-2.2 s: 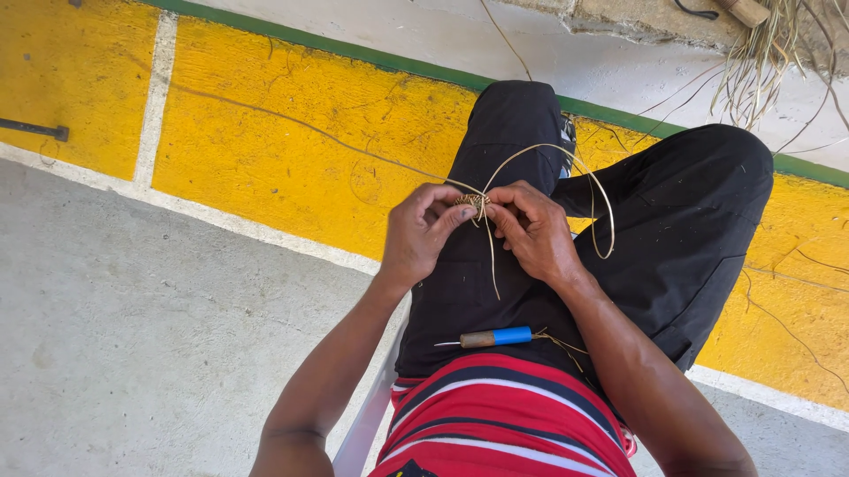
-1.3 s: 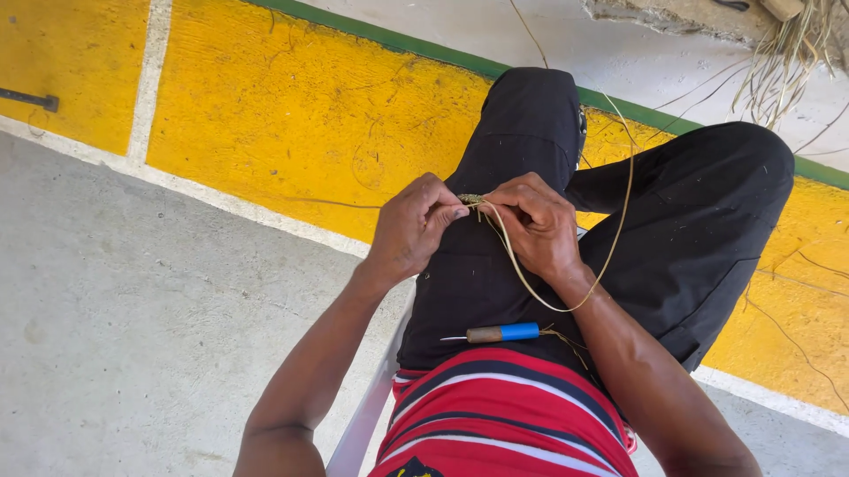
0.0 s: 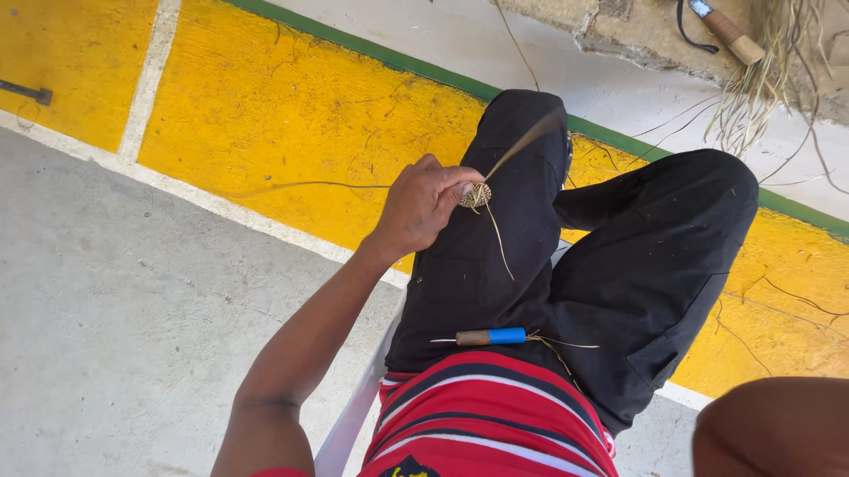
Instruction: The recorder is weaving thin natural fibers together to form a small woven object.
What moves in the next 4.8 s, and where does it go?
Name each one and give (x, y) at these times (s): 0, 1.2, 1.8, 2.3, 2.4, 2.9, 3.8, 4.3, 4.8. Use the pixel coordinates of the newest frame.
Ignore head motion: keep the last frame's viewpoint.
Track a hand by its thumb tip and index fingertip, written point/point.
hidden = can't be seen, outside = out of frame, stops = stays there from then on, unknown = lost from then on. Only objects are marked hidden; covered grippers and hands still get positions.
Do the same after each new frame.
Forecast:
small round woven fiber piece with trailing strands: (475, 195) (490, 222) (488, 224) (492, 221) (493, 215) (499, 216) (498, 222) (507, 225) (468, 185)
left hand: (468, 186)/(481, 178) (488, 211)/(498, 203) (489, 212)/(498, 204) (489, 209)/(501, 201) (492, 207)/(505, 197) (482, 222)/(494, 206) (481, 230)/(504, 216) (484, 237)/(506, 225) (456, 183)/(467, 170)
right hand: (792, 214)/(838, 195) (532, 218)/(542, 207) (525, 221)/(533, 210) (510, 222)/(514, 213) (507, 221)/(508, 211) (507, 206)/(503, 195) (490, 134)/(481, 151) unknown

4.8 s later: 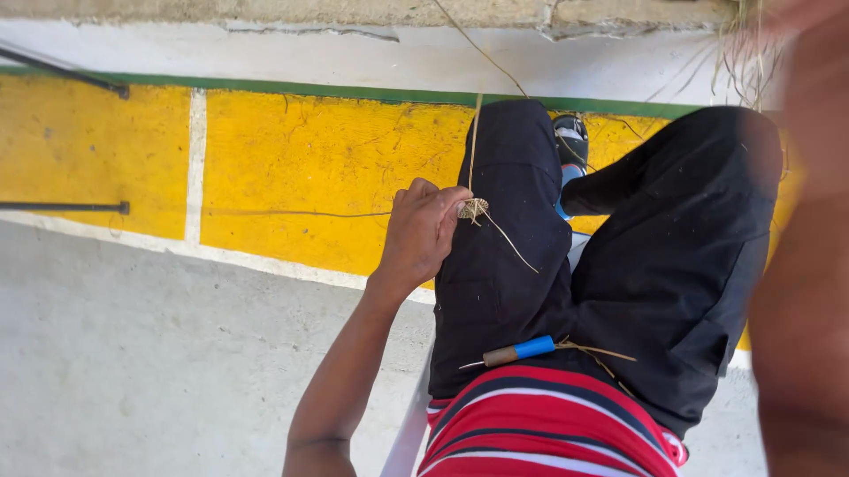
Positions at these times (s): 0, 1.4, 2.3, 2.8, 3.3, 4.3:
small round woven fiber piece with trailing strands: (472, 208) (482, 212) (499, 224) (532, 270) (471, 224) (482, 237)
left hand: (460, 209)/(468, 194) (470, 219)/(479, 200) (482, 223)/(493, 208) (521, 263)/(535, 252) (460, 213)/(469, 208) (470, 224)/(481, 217)
right hand: (620, 9)/outside (507, 221)/(495, 212) (491, 186)/(485, 187) outside unknown

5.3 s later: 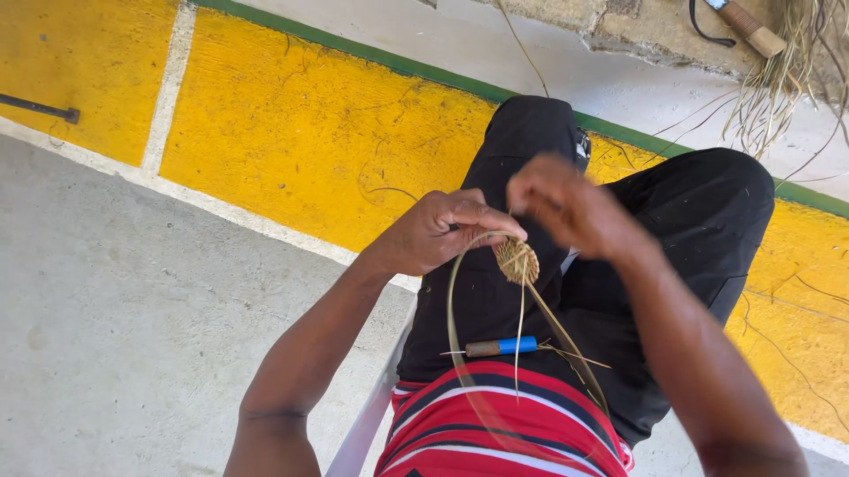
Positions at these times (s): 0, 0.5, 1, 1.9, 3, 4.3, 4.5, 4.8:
small round woven fiber piece with trailing strands: (517, 261) (475, 205) (469, 208) (479, 207) stops
left hand: (503, 244)/(524, 230) (460, 203)/(474, 190) (458, 207)/(464, 199) (474, 211)/(484, 196) (475, 197)/(481, 193) (474, 193)/(487, 185) (474, 194)/(487, 184) (479, 203)/(490, 187)
right hand: (532, 196)/(526, 192) (483, 208)/(484, 196) (482, 213)/(485, 205) (504, 209)/(496, 190) (809, 46)/(831, 40) (509, 221)/(505, 210) (505, 213)/(503, 205) (500, 210)/(497, 194)

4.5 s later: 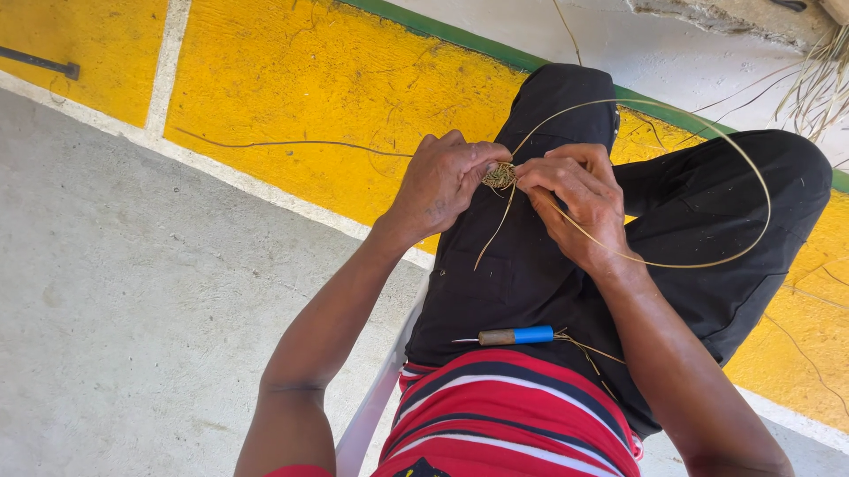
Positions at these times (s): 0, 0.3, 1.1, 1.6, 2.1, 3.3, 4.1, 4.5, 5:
small round woven fiber piece with trailing strands: (499, 175) (501, 178) (506, 187) (517, 184) (516, 176) (504, 168) (532, 184) (535, 187) (534, 195)
left hand: (493, 167)/(507, 157) (498, 177)/(511, 160) (493, 188)/(513, 178) (498, 187)/(516, 176) (496, 181)/(517, 169) (493, 159)/(493, 138) (526, 173)/(533, 162) (526, 182)/(531, 170) (528, 188)/(532, 174)
right hand: (526, 189)/(524, 181) (520, 186)/(518, 169) (508, 143)/(506, 142) (523, 140)/(517, 140) (555, 105)/(539, 100) unknown

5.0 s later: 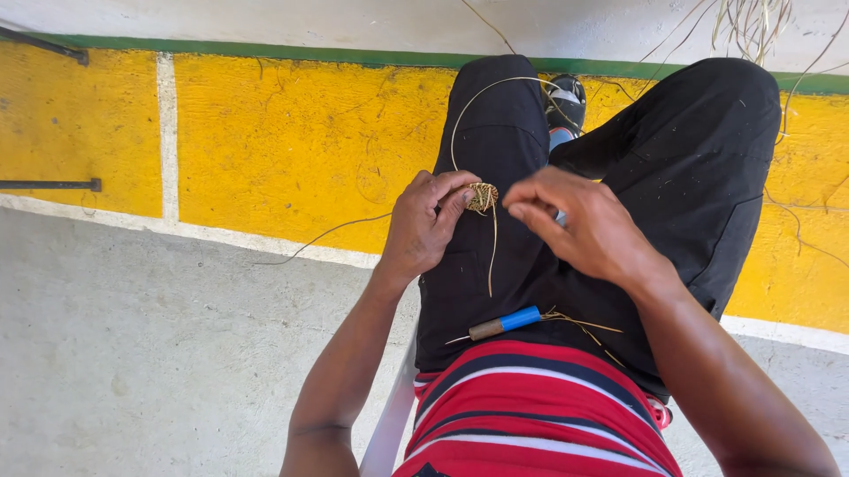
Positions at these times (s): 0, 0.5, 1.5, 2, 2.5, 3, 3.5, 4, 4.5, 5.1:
small round woven fiber piece with trailing strands: (482, 197) (476, 178) (464, 152) (462, 102) (495, 146) (464, 140) (470, 161) (459, 166) (448, 180) (446, 187)
small knife with a wooden handle: hidden hidden outside (638, 178) (530, 143) (729, 112) (545, 224) (571, 184) (489, 169) (487, 181)
left hand: (472, 193)/(475, 179) (462, 185)/(465, 169) (449, 158)/(450, 140) (450, 119)/(447, 94) (483, 162)/(478, 127) (447, 155)/(444, 125) (453, 160)/(455, 150) (441, 166)/(446, 156) (436, 186)/(436, 167) (443, 194)/(434, 170)
right hand: (515, 207)/(511, 193) (509, 212)/(499, 213) outside (638, 180)/(618, 157) (523, 155)/(528, 125) (712, 135)/(713, 99) (530, 245)/(533, 213) (527, 193)/(530, 176) (459, 187)/(459, 167) (457, 196)/(455, 182)

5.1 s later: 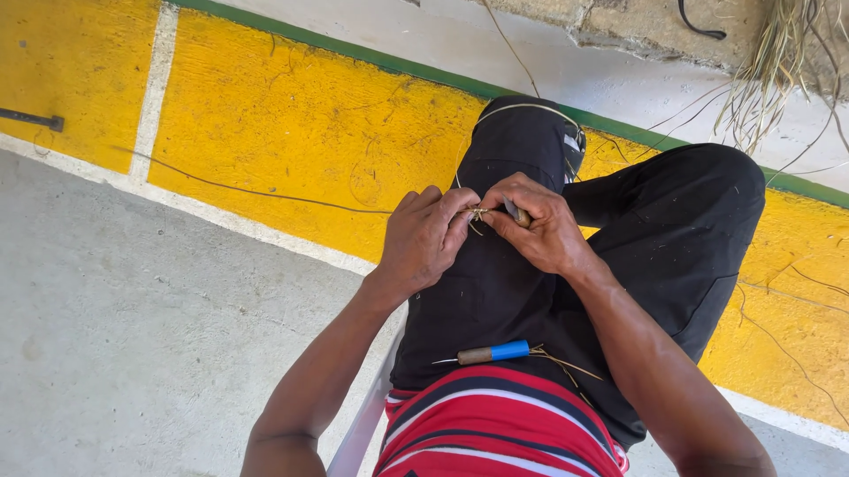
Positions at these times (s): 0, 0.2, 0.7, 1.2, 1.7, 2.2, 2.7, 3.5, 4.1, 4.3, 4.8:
small round woven fiber piece with trailing strands: (476, 212) (474, 213) (472, 204) (466, 216) (464, 222) (464, 222) (471, 207) (461, 191) (460, 191) (462, 191) (472, 195)
small knife with a wooden handle: (517, 213) (517, 212) (560, 193) (569, 201) (510, 236) (500, 237) (562, 213) (573, 213) (568, 220) (579, 229) (620, 371)
left hand: (472, 218)/(472, 194) (467, 214)/(460, 194) (463, 198)/(456, 192) (449, 236)/(455, 227) (447, 245)/(456, 233) (451, 240)/(456, 230) (458, 217)/(454, 203) (457, 190)/(453, 179) (457, 190)/(456, 179) (457, 189)/(454, 181) (469, 193)/(463, 182)
right hand: (483, 222)/(484, 208) (485, 219)/(487, 205) (526, 193)/(530, 177) (536, 199)/(536, 188) (481, 244)/(478, 218) (491, 244)/(474, 221) (526, 214)/(532, 196) (541, 216)/(548, 201) (540, 225)/(546, 215) (549, 233)/(554, 224) (593, 372)/(586, 357)

